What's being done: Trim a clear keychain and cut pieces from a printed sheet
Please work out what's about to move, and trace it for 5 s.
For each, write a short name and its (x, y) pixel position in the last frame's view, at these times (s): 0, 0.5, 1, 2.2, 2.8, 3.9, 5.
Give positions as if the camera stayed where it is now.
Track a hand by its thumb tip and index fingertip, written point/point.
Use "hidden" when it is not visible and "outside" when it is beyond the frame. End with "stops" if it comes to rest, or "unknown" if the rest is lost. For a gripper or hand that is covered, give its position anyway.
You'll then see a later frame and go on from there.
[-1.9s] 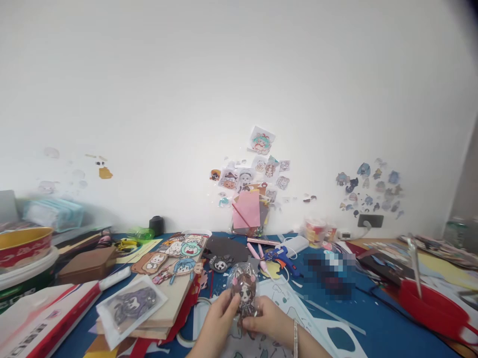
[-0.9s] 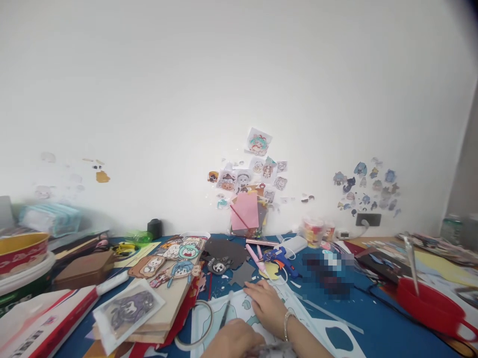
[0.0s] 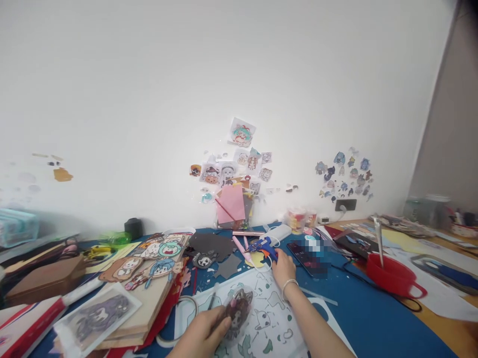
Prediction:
clear keychain with cartoon girl: (238, 309) (233, 309) (232, 308) (241, 344) hidden (239, 317) (212, 282)
blue glue gun: (265, 248) (271, 244) (285, 235) (265, 249) stops
left hand: (233, 318)/(228, 334) (230, 310)/(222, 328) (229, 308)/(222, 327) (234, 345)/(235, 342) (211, 305)/(216, 299) (233, 327)/(243, 320) (210, 286)/(210, 283)
right hand: (276, 261)/(275, 251) (279, 255)/(278, 247) (291, 245)/(287, 243) (279, 257)/(275, 253) (276, 260)/(270, 260) (265, 266)/(258, 268) (276, 261)/(273, 252)

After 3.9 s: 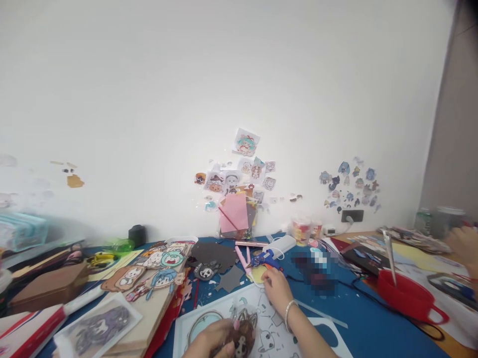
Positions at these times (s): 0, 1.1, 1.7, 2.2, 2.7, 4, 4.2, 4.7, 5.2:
clear keychain with cartoon girl: (242, 335) (214, 294) (223, 309) (237, 329) (220, 294) (219, 295) (218, 289) (223, 267) (215, 266)
blue glue gun: (265, 259) (268, 261) (267, 261) (269, 262) (276, 249) (264, 266) stops
black-handled scissors: hidden hidden hidden hidden (417, 239) (364, 269) (314, 249) (237, 289) (218, 307)
left hand: (236, 346)/(246, 339) (212, 299)/(212, 295) (223, 312)/(227, 310) (230, 345)/(240, 338) (211, 310)/(214, 299) (211, 312)/(218, 302) (215, 302)/(218, 294) (219, 272)/(227, 265) (215, 271)/(222, 268)
right hand: (269, 279)/(262, 281) (280, 274)/(277, 264) (279, 276)/(277, 265) (282, 273)/(277, 264) (285, 261)/(285, 255) (351, 269)/(355, 271) (308, 257)/(313, 254) (244, 296)/(237, 284) (226, 303)/(219, 290)

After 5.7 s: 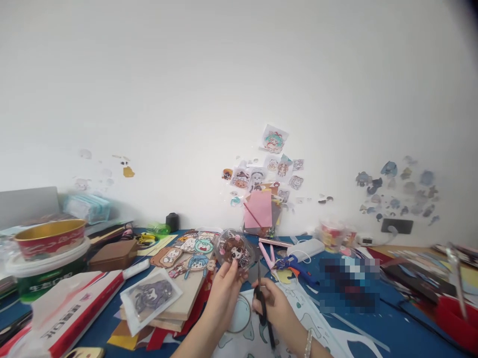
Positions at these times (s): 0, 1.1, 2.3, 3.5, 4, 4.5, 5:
clear keychain with cartoon girl: (235, 254) (241, 271) (244, 274) (241, 272) (244, 276) stops
black-handled scissors: (260, 291) (269, 296) (271, 299) (263, 292) (267, 293) (270, 289) (271, 288)
left hand: (238, 259)/(239, 258) (253, 272)/(249, 264) (256, 277)/(254, 277) (252, 275)/(249, 270) (257, 278)/(254, 281) (259, 280)/(257, 281) (255, 279)/(251, 278)
right hand: (252, 301)/(254, 289) (258, 293)/(257, 294) (256, 296)/(260, 301) (264, 307)/(251, 283) (267, 309)/(255, 292) (268, 300)/(263, 298) (269, 298)/(264, 301)

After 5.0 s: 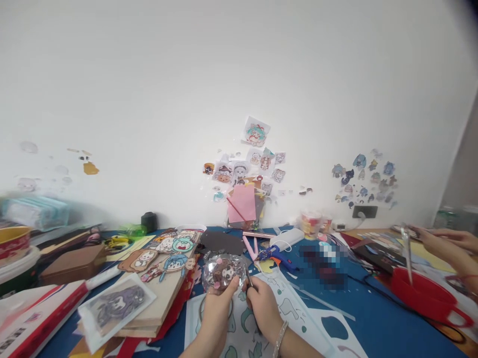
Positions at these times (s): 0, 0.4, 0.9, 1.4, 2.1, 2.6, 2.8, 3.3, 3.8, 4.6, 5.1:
right hand: (250, 291)/(245, 295) (250, 291)/(245, 292) (251, 291)/(240, 285) (252, 294)/(243, 292) (251, 292)/(244, 293) (249, 295)/(243, 291) (247, 287)/(237, 278) (239, 293)/(239, 278) (241, 286)/(243, 284) (244, 287)/(243, 283) unknown

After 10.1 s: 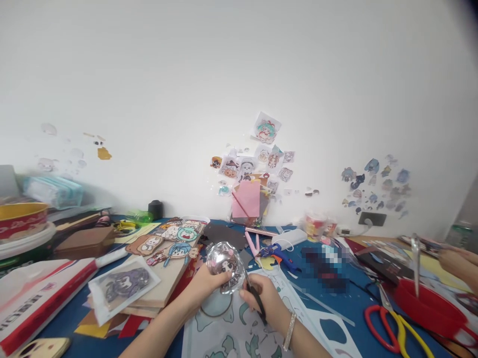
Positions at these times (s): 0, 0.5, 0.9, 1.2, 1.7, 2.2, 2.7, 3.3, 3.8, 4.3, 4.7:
clear keychain with cartoon girl: (225, 266) (225, 264) (224, 265) (224, 265) (226, 267) (226, 267) (228, 268) (230, 265) (233, 264) (237, 264) (240, 267)
black-handled scissors: (250, 288) (250, 287) (250, 287) (250, 287) (251, 289) (250, 288) (253, 288) (257, 275) (262, 281) (258, 288) (263, 282)
left hand: (234, 271)/(233, 261) (233, 268)/(230, 257) (232, 269)/(231, 257) (232, 269)/(231, 255) (232, 272)/(233, 258) (232, 271)/(233, 260) (235, 275)/(235, 264) (239, 274)/(243, 263) (238, 270)/(241, 260) (236, 267)/(234, 251) (237, 272)/(234, 246)
right hand: (241, 293)/(246, 295) (241, 290)/(246, 294) (240, 290)/(246, 295) (239, 290)/(245, 294) (240, 291)/(245, 294) (238, 289)/(245, 293) (239, 291)/(243, 293) (245, 277)/(248, 273) (248, 280)/(249, 271) (243, 287)/(246, 279) (249, 281)/(250, 273)

